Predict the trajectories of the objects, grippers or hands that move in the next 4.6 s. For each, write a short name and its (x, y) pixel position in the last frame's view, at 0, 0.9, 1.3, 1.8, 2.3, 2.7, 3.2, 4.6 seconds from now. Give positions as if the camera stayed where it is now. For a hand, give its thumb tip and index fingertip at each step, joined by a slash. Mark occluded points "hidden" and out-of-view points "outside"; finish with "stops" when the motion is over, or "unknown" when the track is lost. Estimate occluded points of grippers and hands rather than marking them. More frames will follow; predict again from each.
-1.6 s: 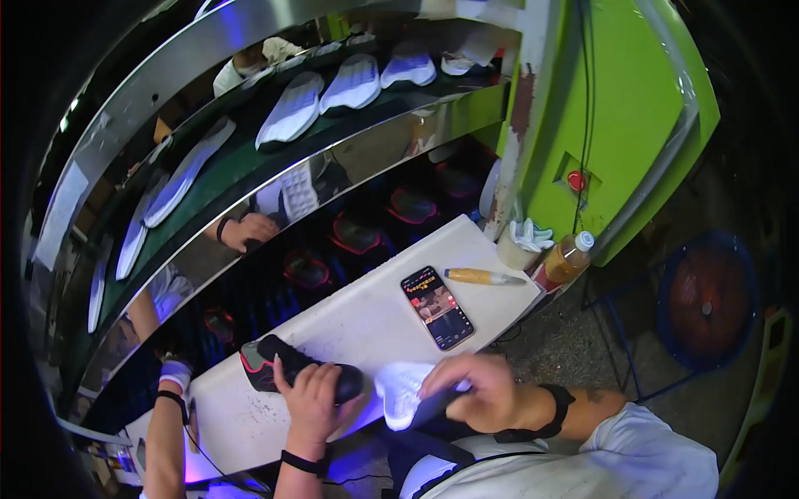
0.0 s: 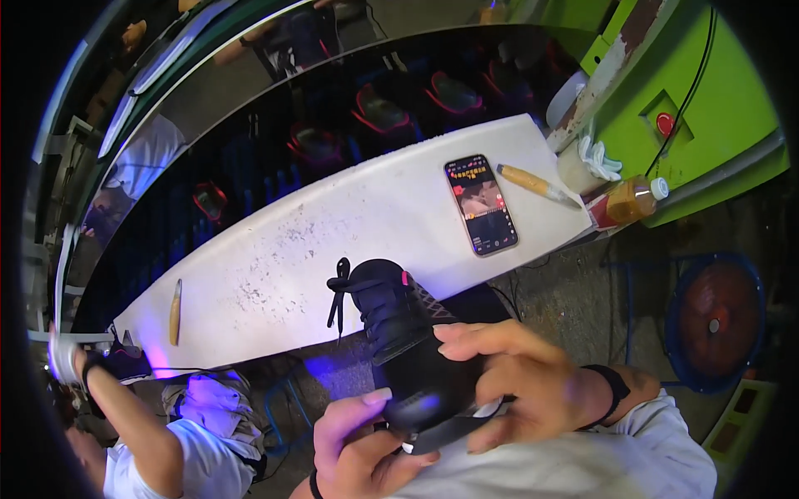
black shoe upper with pink trim: (406, 343) (424, 326) (444, 288) (393, 303) (380, 356) (388, 357) (359, 335) (321, 320)
white shoe sole: (452, 430) (480, 410) (486, 362) (456, 380) (431, 394) (443, 402) (389, 387) (332, 362)
left hand: (444, 452)/(392, 435) (477, 414)/(428, 413) (515, 398)/(465, 269) (468, 432)/(406, 347) (426, 480)/(347, 421) (439, 494)/(396, 438) (394, 412)/(327, 368) (322, 382)/(258, 316)
right hand: (466, 451)/(484, 393) (504, 404)/(485, 340) (569, 313)/(496, 315) (620, 332)/(446, 352) (427, 442)/(438, 407) (438, 435)/(445, 413) (406, 389)/(408, 349) (357, 359)/(364, 329)

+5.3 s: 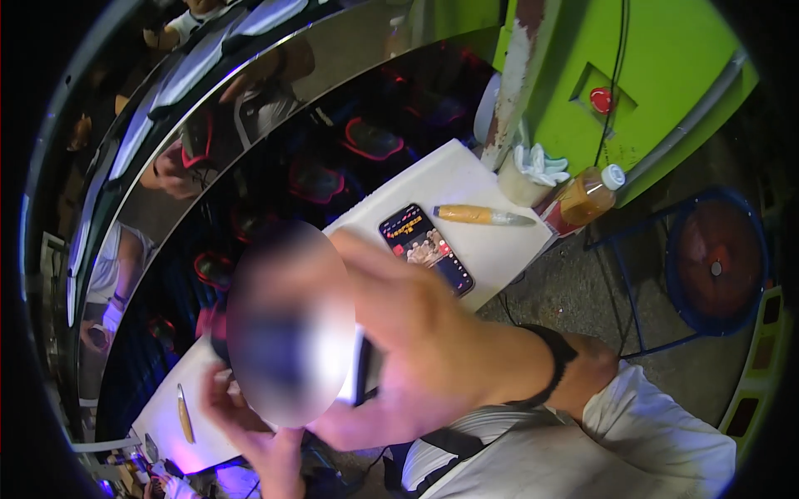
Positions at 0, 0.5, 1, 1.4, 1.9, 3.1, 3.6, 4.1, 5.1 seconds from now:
black shoe upper with pink trim: (275, 343) (247, 394) (251, 389) (238, 419) (262, 422) (284, 430) (253, 384) hidden hidden
white shoe sole: (340, 353) (242, 426) (251, 393) (256, 356) (272, 407) (314, 465) (275, 418) hidden hidden
black shoe upper with pink trim: (256, 222) (256, 222) (256, 222) (256, 222) (256, 222) (256, 222) (256, 222) (232, 250) (276, 357)
white shoe sole: hidden (191, 94) (191, 94) (191, 94) (191, 94) (191, 94) (191, 94) (191, 94) (357, 231)
left hand: (301, 416)/(230, 367) (281, 433)/(218, 387) (201, 480)/(169, 441) (273, 452)/(213, 389) (316, 444)/(243, 392) (321, 492)/(252, 458) (192, 468)/(181, 404) (250, 238)/(219, 257) (374, 383)/(334, 346)
right hand: (315, 408)/(271, 284) (258, 446)/(202, 331) (269, 444)/(182, 332) (260, 418)/(216, 340) (297, 447)/(210, 358) (352, 445)/(297, 382) (349, 412)/(314, 349) unknown

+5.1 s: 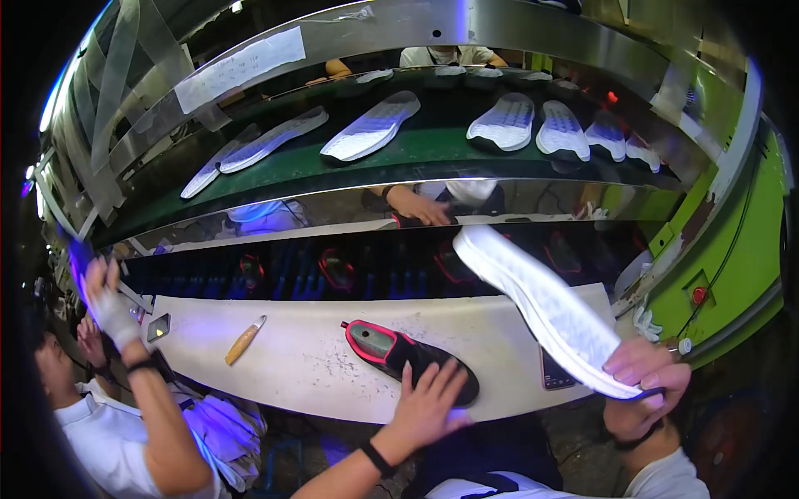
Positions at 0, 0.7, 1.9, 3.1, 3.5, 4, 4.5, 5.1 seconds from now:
black shoe upper with pink trim: (409, 362) (506, 390) (520, 416) (525, 385) (467, 433) (466, 425) (430, 409) (516, 346)
white shoe sole: (549, 312) (503, 431) (536, 483) hidden (460, 488) (454, 493) (394, 461) (517, 353)
left hand: (469, 420)/(463, 379) (518, 413)/(495, 377) (535, 474)/(508, 471) (540, 467)/(532, 409) outside/(446, 458) (457, 498)/(446, 456) (396, 457)/(366, 406) (504, 394)/(432, 282)
right hand: (653, 415)/(643, 378) (557, 426)/(547, 422) (555, 475)/(570, 437) (620, 410)/(555, 407) (478, 483)/(491, 459) (472, 474)/(486, 452) (423, 454)/(430, 428) (572, 336)/(555, 284)

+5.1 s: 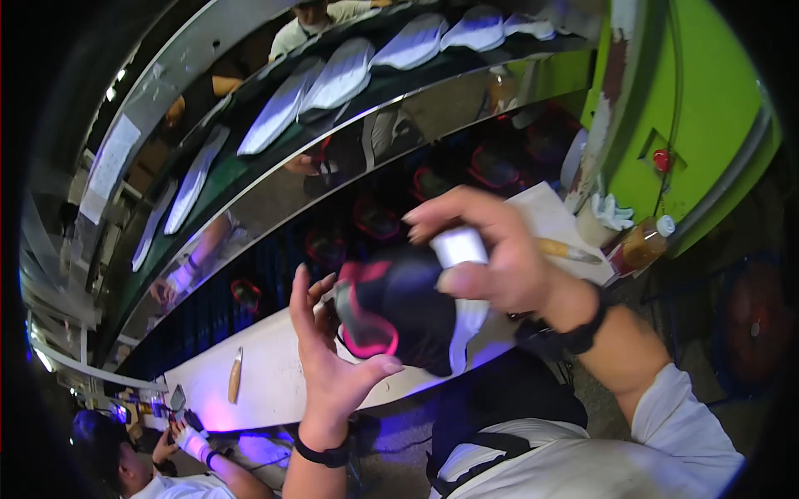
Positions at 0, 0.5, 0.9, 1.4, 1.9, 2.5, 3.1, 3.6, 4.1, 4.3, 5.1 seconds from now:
black shoe upper with pink trim: (397, 309) (354, 322) (350, 338) (408, 340) (430, 387) (378, 377) (357, 392) outside hidden hidden hidden
white shoe sole: (467, 293) (390, 304) (372, 310) (431, 308) (460, 378) (408, 418) (376, 421) outside hidden hidden hidden
black shoe upper with pink trim: (377, 215) (377, 215) (377, 215) (377, 215) (377, 215) (377, 215) (377, 215) (377, 215) (324, 255) (328, 244) (358, 352)
white shoe sole: (337, 77) (337, 77) (337, 77) (337, 77) (337, 77) (337, 77) (337, 77) (337, 77) (337, 77) (356, 103) (481, 293)
left hand: (408, 364)/(306, 269) (364, 346)/(325, 303) (366, 361)/(322, 315) (439, 376)/(381, 320) (466, 415)/(414, 384) (333, 430)/(337, 370) (337, 430)/(312, 407) (359, 299)/(344, 287) (325, 254)/(309, 247) (317, 248)/(322, 242) (434, 395)/(408, 363)
right hand: (441, 283)/(415, 223) (364, 258)/(353, 238) (350, 282)/(341, 262) (445, 326)/(399, 255) (496, 414)/(433, 359) (440, 406)/(406, 344) (411, 411)/(384, 354) outside (223, 99)/(212, 64) (280, 149)/(281, 135) (601, 341)/(578, 288)

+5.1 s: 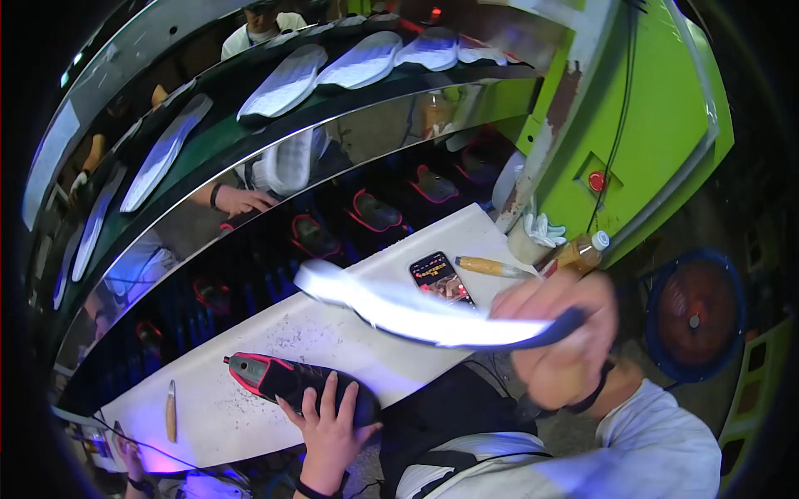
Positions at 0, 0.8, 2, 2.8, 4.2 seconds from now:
black shoe upper with pink trim: (300, 387) (571, 309) (407, 419) (441, 373) (409, 392)
white shoe sole: (431, 318) (433, 437) (460, 469) (478, 410) (413, 453)
left hand: (380, 423)/(349, 393) (397, 476)/(342, 442) (459, 477)/(419, 488) (456, 425)/(437, 420) outside/(317, 488)
right hand: (575, 352)/(543, 305) (424, 453)/(429, 426) (475, 473)/(468, 427) (512, 339)/(474, 365) (410, 476)/(402, 443)

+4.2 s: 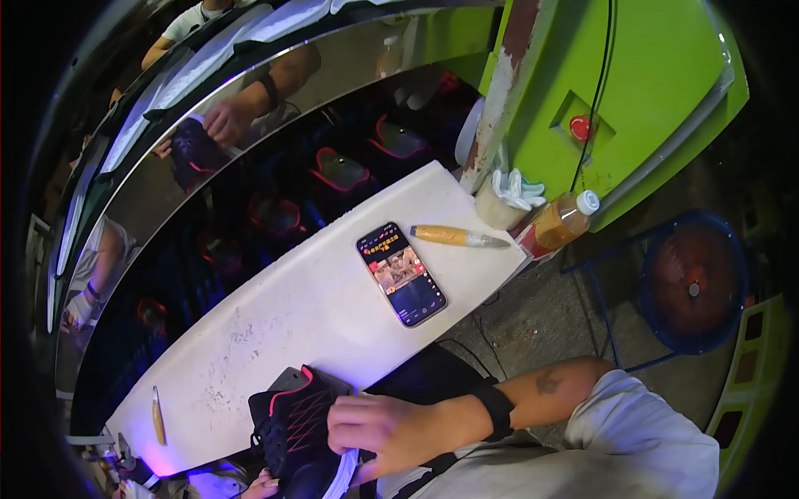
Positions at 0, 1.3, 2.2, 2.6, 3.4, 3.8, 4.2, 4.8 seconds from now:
black shoe upper with pink trim: (300, 430) (301, 433) (275, 426) (273, 412) (210, 410) (243, 388) (234, 381) (305, 411)
white shoe sole: (343, 474) (357, 476) (293, 476) (266, 461) (220, 391) (283, 339) (244, 350) (334, 391)
left hand: outside/(263, 496) outside/(280, 475) outside/(230, 467) (248, 467)/(241, 449) (276, 437)/(202, 386) (269, 418)/(205, 369) (288, 401)/(214, 353) (366, 434)/(275, 399)
right hand: (360, 484)/(347, 452) (356, 496)/(352, 475) (312, 461)/(298, 430) (272, 458)/(263, 424) (209, 458)/(191, 321) (283, 293)/(251, 266) (221, 339)/(213, 303) (328, 420)/(282, 360)

